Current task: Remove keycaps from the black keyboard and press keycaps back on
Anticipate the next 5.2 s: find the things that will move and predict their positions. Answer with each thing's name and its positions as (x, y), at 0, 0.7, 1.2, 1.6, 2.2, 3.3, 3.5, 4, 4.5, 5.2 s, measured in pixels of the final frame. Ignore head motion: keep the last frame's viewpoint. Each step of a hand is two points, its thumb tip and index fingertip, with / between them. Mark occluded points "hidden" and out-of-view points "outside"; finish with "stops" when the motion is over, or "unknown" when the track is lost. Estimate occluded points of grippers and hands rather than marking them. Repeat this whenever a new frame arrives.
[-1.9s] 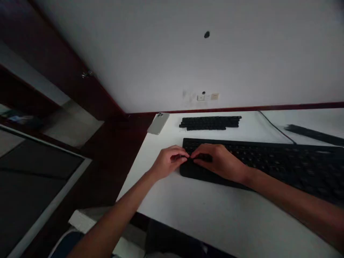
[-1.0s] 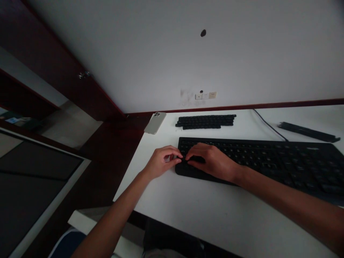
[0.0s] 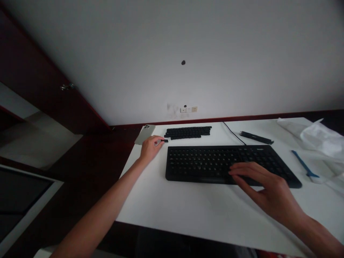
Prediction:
wide black keycap: (165, 141) (157, 138) (157, 138) (157, 138) (163, 142) stops
thin metal stabilizer wire: hidden (165, 141) (165, 141) (170, 141) (178, 142) (172, 158) (172, 159) (172, 161) (173, 164) (174, 166)
left hand: (163, 143)/(165, 140) (156, 140)/(156, 138) (156, 140)/(156, 136) (156, 140)/(156, 135) (162, 144)/(162, 138) (166, 161)/(168, 158) (166, 159)/(167, 158) (166, 160)/(168, 161) (167, 163)/(168, 164) (167, 166)/(169, 167)
right hand: (236, 181)/(229, 175) (176, 143)/(177, 145) (164, 137)/(165, 136) (164, 142)/(164, 138) (177, 144)/(179, 144) (171, 160)/(171, 159) (171, 158)/(171, 159) (172, 164)/(174, 165) (174, 163)/(175, 164) (177, 166)/(176, 168)

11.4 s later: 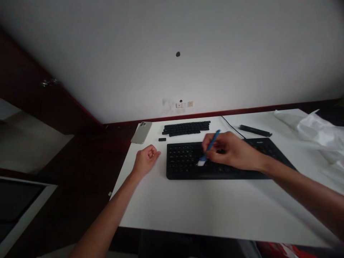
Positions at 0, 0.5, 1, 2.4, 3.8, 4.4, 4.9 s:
small blue cleaning brush: (210, 147) (179, 152) (178, 155) (177, 152) (180, 144) (179, 148) (179, 145)
right hand: (206, 154)/(208, 152) (177, 158)/(175, 158) (174, 158)/(169, 159) (177, 151)/(171, 154) (178, 146)/(172, 146) (178, 149)/(170, 149) (179, 144)/(173, 144)

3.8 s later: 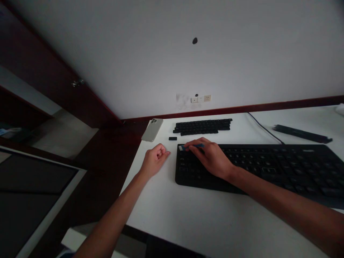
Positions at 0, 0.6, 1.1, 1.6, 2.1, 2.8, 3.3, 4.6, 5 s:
small blue cleaning brush: (192, 146) (190, 151) (191, 147) (193, 144) (198, 140) (199, 141) (193, 157) (196, 149) (194, 149)
right hand: (189, 149)/(183, 148) (188, 152)/(180, 151) (191, 146)/(184, 145) (192, 145)/(185, 144) (196, 139)/(190, 142) (198, 138)/(195, 145) (190, 152)/(192, 161) (192, 147)/(193, 156) (193, 146)/(191, 155)

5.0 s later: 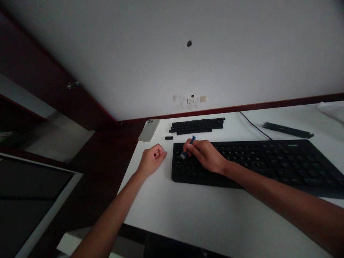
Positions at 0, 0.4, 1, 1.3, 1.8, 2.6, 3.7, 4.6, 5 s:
small blue cleaning brush: (189, 147) (189, 145) (184, 157) (186, 146) (199, 138) (201, 141) (202, 134) (192, 142) (203, 133)
left hand: (166, 153)/(160, 157) (166, 153)/(160, 157) (166, 153)/(160, 157) (166, 153)/(160, 157) (165, 153)/(159, 157) (167, 154)/(160, 158) (176, 132)/(170, 142) (171, 130)/(167, 143) (172, 131)/(169, 143)
right hand: (187, 144)/(187, 152) (187, 143)/(184, 150) (184, 156)/(176, 160) (187, 145)/(183, 156) (197, 135)/(194, 146) (195, 136)/(198, 150) (202, 129)/(200, 140) (193, 141)/(186, 142) (199, 131)/(196, 141)

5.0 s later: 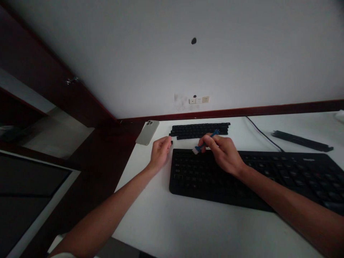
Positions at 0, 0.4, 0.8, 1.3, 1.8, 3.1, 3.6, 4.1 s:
small blue cleaning brush: (206, 141) (204, 145) (192, 157) (211, 143) (222, 142) (263, 141) (264, 140) (269, 163)
left hand: (171, 137)/(168, 149) (172, 137)/(169, 150) (173, 138)/(170, 150) (175, 140)/(171, 151) (175, 140)/(172, 151) (178, 142)/(174, 153) stops
right hand: (202, 139)/(197, 149) (201, 142)/(198, 152) (193, 158)/(184, 158) (208, 143)/(211, 153) (219, 144)/(223, 153) (255, 143)/(267, 154) (263, 145)/(262, 153) (277, 169)/(270, 173)

